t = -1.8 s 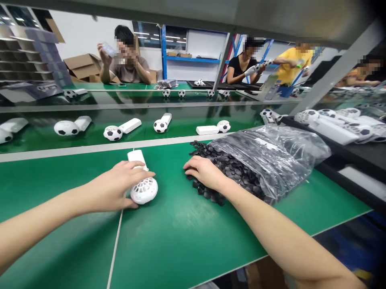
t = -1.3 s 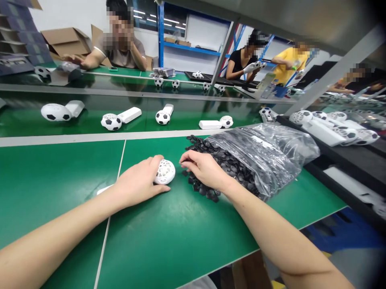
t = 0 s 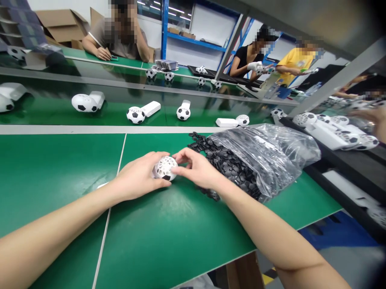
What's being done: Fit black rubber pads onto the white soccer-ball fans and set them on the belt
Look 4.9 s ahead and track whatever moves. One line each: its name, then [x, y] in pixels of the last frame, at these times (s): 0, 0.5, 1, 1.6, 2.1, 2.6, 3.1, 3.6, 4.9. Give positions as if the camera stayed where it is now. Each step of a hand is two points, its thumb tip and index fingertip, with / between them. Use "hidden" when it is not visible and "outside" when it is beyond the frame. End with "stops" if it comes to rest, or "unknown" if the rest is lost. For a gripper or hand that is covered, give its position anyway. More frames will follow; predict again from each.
white soccer-ball fan: [157, 171] [156, 169] [156, 166] [156, 167] [157, 166] [159, 164] [163, 166] [162, 165] [163, 161]
left hand: [168, 180]/[168, 154] [152, 174]/[171, 157] [150, 170]/[171, 156] [174, 184]/[170, 156] [174, 179]/[171, 160] [167, 187]/[173, 160] [164, 185]/[177, 169] [163, 184]/[177, 163] [171, 180]/[173, 164]
right hand: [174, 170]/[179, 163] [186, 170]/[184, 169] [179, 170]/[174, 170] [175, 176]/[173, 177] [169, 179]/[176, 167] [192, 155]/[190, 155] [195, 156]/[185, 155] [179, 170]/[174, 169] [167, 178]/[175, 175]

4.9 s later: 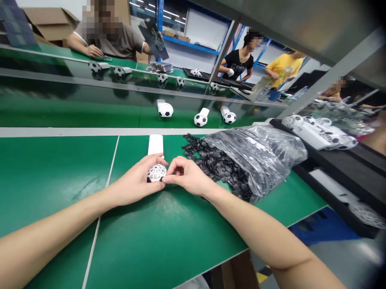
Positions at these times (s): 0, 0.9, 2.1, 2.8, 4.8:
white soccer-ball fan: [156, 164] [152, 164] [149, 164] [148, 148] [135, 105]
left hand: [164, 182]/[167, 167] [152, 183]/[156, 164] [152, 182]/[154, 161] [143, 154]/[145, 142] unknown
right hand: [160, 181]/[169, 178] [192, 161]/[190, 158] [153, 174]/[149, 176] [166, 140]/[169, 134] unknown

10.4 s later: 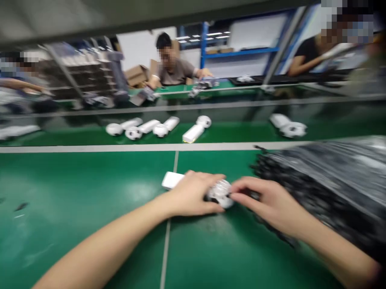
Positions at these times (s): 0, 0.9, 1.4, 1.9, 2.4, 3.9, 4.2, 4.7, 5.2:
white soccer-ball fan: [212, 192] [216, 189] [212, 186] [219, 190] [223, 185] [223, 183] [219, 177] [225, 188] [226, 189]
left hand: [227, 213]/[228, 179] [225, 208]/[221, 180] [221, 209]/[227, 186] [223, 218]/[232, 190] [211, 207]/[226, 183] [224, 207]/[228, 187] [215, 199]/[218, 180] [210, 204]/[222, 187] [212, 205]/[221, 185]
right hand: [233, 198]/[232, 201] [227, 203]/[231, 202] [227, 201]/[229, 186] [252, 182]/[247, 185] [239, 188]/[240, 187] [221, 202]/[230, 200] [228, 193]/[228, 189] [231, 199]/[227, 197] [233, 196]/[227, 198]

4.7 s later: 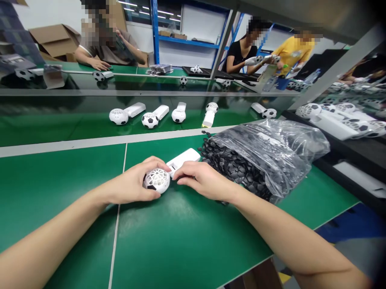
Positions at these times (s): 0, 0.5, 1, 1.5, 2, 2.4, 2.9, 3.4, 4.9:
white soccer-ball fan: [165, 174] [167, 176] [165, 174] [164, 173] [115, 106] [130, 110] stops
white soccer-ball fan: [179, 114] [179, 114] [179, 114] [179, 114] [202, 110] [207, 107] [148, 166] [139, 181] [161, 173]
white soccer-ball fan: [125, 114] [125, 114] [125, 114] [125, 114] [125, 114] [161, 103] [120, 122] [18, 170] [18, 170]
left hand: [159, 193]/[170, 173] [161, 193]/[170, 171] [169, 189]/[169, 172] [159, 183]/[163, 171] [122, 116]/[116, 110] [162, 122]/[164, 112] unknown
right hand: [179, 182]/[175, 182] [178, 180]/[173, 182] [170, 185]/[171, 189] [168, 182]/[172, 176] [197, 116]/[203, 107] [204, 117]/[207, 106] [162, 192]/[146, 174] [204, 149]/[202, 149] [176, 168]/[178, 159]

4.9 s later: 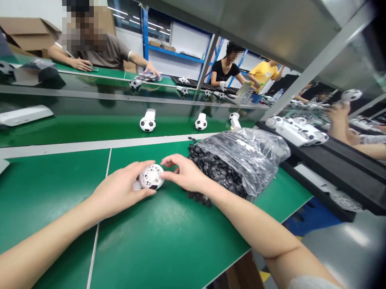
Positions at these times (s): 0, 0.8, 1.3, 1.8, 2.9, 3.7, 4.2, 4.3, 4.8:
white soccer-ball fan: [148, 177] [142, 180] [140, 182] [140, 182] [142, 182] [151, 179] stops
left hand: [152, 187]/[152, 162] [135, 186]/[156, 166] [149, 194]/[156, 166] [159, 194]/[159, 172] [160, 200]/[156, 176] [147, 200]/[162, 174] [159, 193]/[163, 176] stops
right hand: [163, 172]/[165, 164] [171, 175]/[166, 173] [164, 185]/[160, 190] [155, 191]/[156, 176] [189, 167]/[190, 167] [168, 183]/[163, 181] [159, 190]/[158, 186] [157, 192]/[158, 176] [162, 180]/[162, 169]

